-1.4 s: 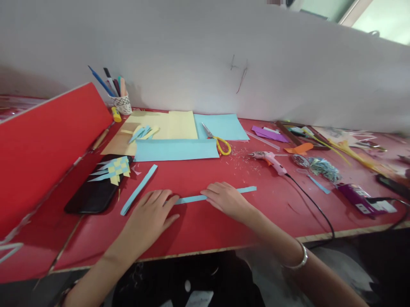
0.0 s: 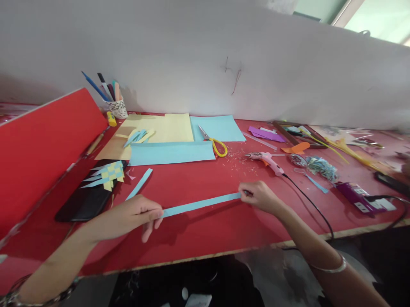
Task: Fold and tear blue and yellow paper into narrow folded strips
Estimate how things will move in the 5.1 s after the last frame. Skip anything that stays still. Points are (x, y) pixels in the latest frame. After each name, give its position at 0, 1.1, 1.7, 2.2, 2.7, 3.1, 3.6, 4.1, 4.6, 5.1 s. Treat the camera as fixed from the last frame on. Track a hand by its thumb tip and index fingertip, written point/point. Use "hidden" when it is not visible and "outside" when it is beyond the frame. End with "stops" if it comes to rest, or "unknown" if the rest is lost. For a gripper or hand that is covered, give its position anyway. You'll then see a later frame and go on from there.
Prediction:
light blue paper strip: (186, 208) (189, 213) (201, 214) (203, 215) (169, 209) (196, 208) (181, 200) (207, 205) (207, 218) (169, 207)
left hand: (165, 211)/(152, 231) (172, 207)/(170, 220) (179, 201)/(183, 193) (198, 209)/(192, 221) (166, 205)/(160, 217) (188, 205)/(187, 212) (142, 196)/(140, 208) (197, 205)/(187, 212) (201, 215)/(191, 237) (160, 205)/(143, 236)
right hand: (245, 195)/(247, 199) (207, 213)/(211, 226) (220, 210)/(225, 221) (217, 212)/(218, 217) (249, 186)/(250, 192) (199, 210)/(203, 214) (227, 198)/(234, 208) (225, 201)/(227, 212) (221, 213)/(221, 221) (251, 188)/(251, 195)

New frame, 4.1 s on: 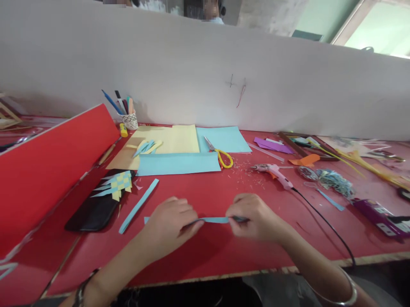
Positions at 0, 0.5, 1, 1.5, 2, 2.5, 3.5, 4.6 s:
light blue paper strip: (211, 220) (212, 234) (174, 220) (186, 211) (221, 192) (216, 219) (195, 231) (194, 233)
left hand: (201, 220)/(191, 227) (205, 230)/(194, 255) (165, 218)/(146, 251) (175, 211)/(166, 229) (185, 178)/(191, 169) (205, 182)/(201, 190) (204, 181)/(202, 195) (205, 182)/(207, 198)
right hand: (230, 217)/(233, 228) (227, 229)/(227, 238) (257, 202)/(258, 210) (204, 209)/(210, 219) (215, 178)/(215, 193) (202, 183)/(205, 190) (201, 184)/(206, 195) (202, 183)/(205, 194)

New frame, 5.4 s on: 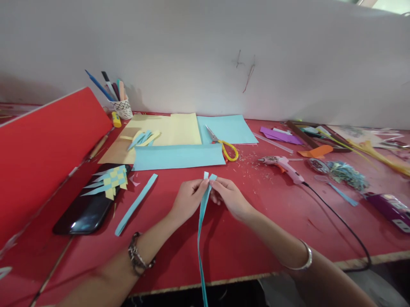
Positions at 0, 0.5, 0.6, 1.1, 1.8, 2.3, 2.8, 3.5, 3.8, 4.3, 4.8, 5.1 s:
light blue paper strip: (199, 239) (202, 235) (204, 233) (202, 232) (205, 229) (206, 226) (204, 225) (202, 220) (207, 215) (206, 214) (210, 208) (207, 201)
left hand: (211, 179)/(215, 199) (210, 179)/(207, 195) (211, 179)/(209, 197) (211, 181)/(215, 200) (212, 183)/(214, 199) (213, 182)/(212, 199) (208, 179)/(204, 196) (209, 179)/(206, 197) (208, 178)/(203, 196) (206, 178)/(202, 195) (212, 184)/(209, 200) (205, 178)/(199, 195)
right hand: (208, 180)/(212, 193) (213, 177)/(216, 190) (213, 176)/(217, 191) (210, 182)/(213, 193) (210, 180)/(215, 194) (215, 176)/(219, 193) (210, 182)/(216, 197) (210, 180)/(216, 195) (215, 177)/(218, 192) (211, 181)/(217, 194) stops

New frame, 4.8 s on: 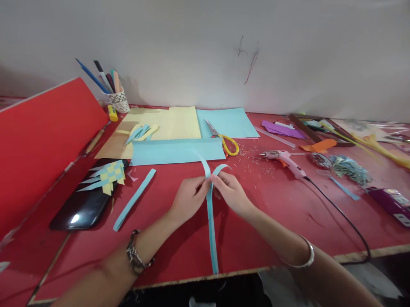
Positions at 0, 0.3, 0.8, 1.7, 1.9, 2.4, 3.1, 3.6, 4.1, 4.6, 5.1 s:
light blue paper strip: (210, 203) (207, 196) (205, 195) (199, 188) (204, 173) (197, 166) (207, 157) (208, 148) (194, 146) (209, 142) (187, 138)
curled light blue paper strip: (221, 167) (218, 166) (221, 165) (223, 165) (228, 162) (224, 157) (223, 150) (234, 156) (234, 151) (235, 153) (229, 159)
left hand: (211, 179)/(209, 195) (204, 173)/(198, 190) (211, 176)/(211, 198) (202, 169)/(200, 190) (209, 174)/(207, 193) (204, 171)/(199, 194) (209, 177)/(209, 198) (210, 178)/(210, 196) (203, 171)/(203, 193) (209, 177)/(207, 198) (194, 164)/(199, 182)
right hand: (211, 173)/(215, 187) (210, 174)/(216, 189) (208, 175)/(214, 192) (209, 178)/(216, 194) (214, 173)/(216, 189) (210, 176)/(216, 191) (210, 176)/(215, 190) (213, 174)/(219, 187) (215, 173)/(218, 188) (210, 179)/(215, 192) (210, 190)/(220, 204)

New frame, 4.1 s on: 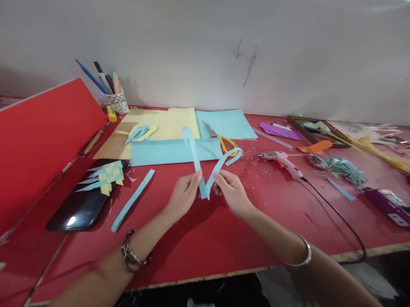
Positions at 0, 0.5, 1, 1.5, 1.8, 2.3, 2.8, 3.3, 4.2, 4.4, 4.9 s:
light blue paper strip: (193, 147) (208, 143) (186, 139) (228, 188) (216, 190) (222, 204) (233, 189) (251, 175) (250, 173) (248, 170) (217, 188)
curled light blue paper strip: (232, 152) (233, 153) (228, 160) (243, 173) (253, 182) stops
left hand: (202, 172)/(202, 194) (207, 177)/(206, 198) (193, 164)/(197, 182) (210, 194)/(204, 202) (203, 209)/(193, 216) (199, 214)/(193, 223) (194, 204)/(190, 228) (215, 198)/(217, 216) (221, 195)/(219, 214) (210, 190)/(204, 208) (199, 193)/(189, 205)
right hand: (213, 173)/(217, 188) (208, 179)/(214, 192) (208, 190)/(219, 204) (233, 173)/(213, 167) (224, 182)/(221, 187) (233, 209)/(237, 219) (241, 183)/(242, 191) (250, 157)/(255, 176) (260, 142)/(255, 169) (256, 146)/(256, 171) (205, 196)/(204, 195)

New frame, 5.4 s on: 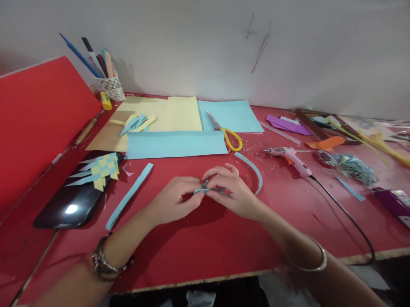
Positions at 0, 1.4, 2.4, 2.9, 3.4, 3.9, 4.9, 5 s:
light blue paper strip: (217, 190) (210, 181) (216, 175) (212, 169) (209, 160) (206, 159) stops
left hand: (203, 191)/(195, 206) (206, 181)/(206, 182) (196, 171)/(195, 177) (186, 162)/(184, 166) (182, 158)/(180, 161) (178, 157)/(176, 161) (176, 155)/(174, 160) (174, 153)/(173, 156)
right hand: (207, 191)/(209, 196) (212, 180)/(217, 189) (215, 179)/(219, 183) (221, 173)/(222, 173) (232, 157)/(227, 161) (228, 158)/(228, 163) (236, 155)/(237, 164) (236, 156)/(237, 165)

